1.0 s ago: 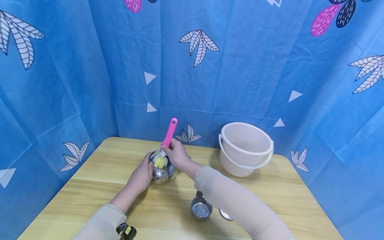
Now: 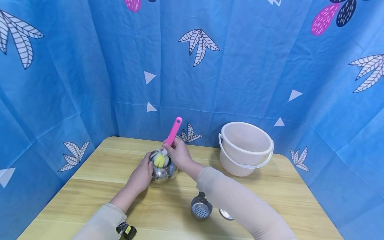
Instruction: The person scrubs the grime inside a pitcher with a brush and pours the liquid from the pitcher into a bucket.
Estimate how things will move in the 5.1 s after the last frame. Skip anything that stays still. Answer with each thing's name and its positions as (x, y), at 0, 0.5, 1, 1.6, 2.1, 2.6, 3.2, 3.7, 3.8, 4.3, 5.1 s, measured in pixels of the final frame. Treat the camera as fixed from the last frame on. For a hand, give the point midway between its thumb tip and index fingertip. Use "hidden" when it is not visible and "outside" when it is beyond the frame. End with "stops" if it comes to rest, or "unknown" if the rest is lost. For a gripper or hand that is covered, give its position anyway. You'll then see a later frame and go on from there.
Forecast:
pink-handled brush with yellow sponge head: (169, 143) (170, 143) (172, 142) (174, 139) (176, 139) (178, 138) (188, 134) (197, 133) (198, 133) (208, 135) (222, 142)
right hand: (160, 144) (163, 144) (165, 141) (167, 138) (168, 137) (171, 135) (181, 131) (190, 129) (192, 129) (202, 132) (215, 139)

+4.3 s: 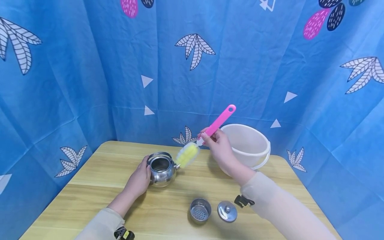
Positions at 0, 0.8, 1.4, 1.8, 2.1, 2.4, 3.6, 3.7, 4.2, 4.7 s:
pink-handled brush with yellow sponge head: (205, 137) (219, 144) (234, 145) (244, 145) (249, 147) (253, 149) (284, 156) (286, 157) (296, 158) (295, 160)
right hand: (199, 134) (213, 141) (228, 141) (238, 142) (243, 144) (247, 147) (277, 155) (279, 155) (289, 156) (289, 158)

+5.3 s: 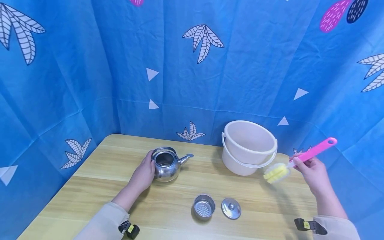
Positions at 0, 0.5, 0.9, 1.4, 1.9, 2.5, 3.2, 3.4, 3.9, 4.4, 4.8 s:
pink-handled brush with yellow sponge head: (298, 160) (297, 161) (295, 160) (291, 162) (284, 164) (277, 169) (272, 171) (271, 172) (269, 178) (268, 181) (268, 181)
right hand: (292, 158) (290, 158) (289, 158) (286, 160) (277, 164) (272, 170) (266, 174) (265, 175) (263, 181) (262, 184) (261, 185)

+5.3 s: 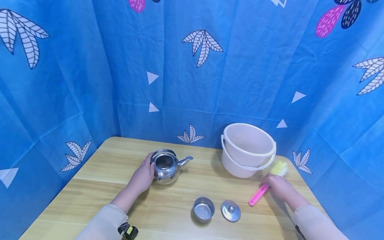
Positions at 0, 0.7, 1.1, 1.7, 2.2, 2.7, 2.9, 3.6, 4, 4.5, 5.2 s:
right hand: (262, 187) (264, 188) (264, 186) (250, 184) (236, 175) (228, 169) (224, 168) (216, 162) (209, 159) (199, 158) (191, 157)

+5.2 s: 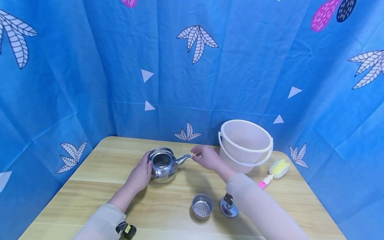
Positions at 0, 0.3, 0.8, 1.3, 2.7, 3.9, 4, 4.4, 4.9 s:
right hand: (189, 155) (186, 155) (182, 156) (180, 160) (176, 164) (175, 164) (176, 164) (177, 164) (180, 164)

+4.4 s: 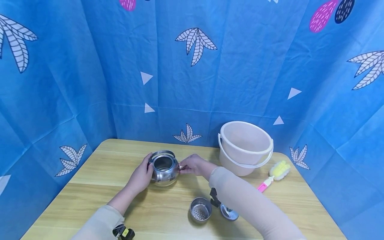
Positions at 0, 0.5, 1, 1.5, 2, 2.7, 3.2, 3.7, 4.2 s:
stainless steel pitcher with spout: (164, 169) (168, 167) (175, 165) (184, 161) (192, 153) (204, 139) (214, 132) (225, 124) (230, 121)
left hand: (148, 158) (152, 156) (159, 152) (169, 147) (178, 139) (190, 126) (201, 119) (211, 112) (218, 108)
right hand: (176, 166) (180, 166) (187, 163) (196, 159) (205, 153) (217, 140) (228, 135) (238, 126) (244, 121)

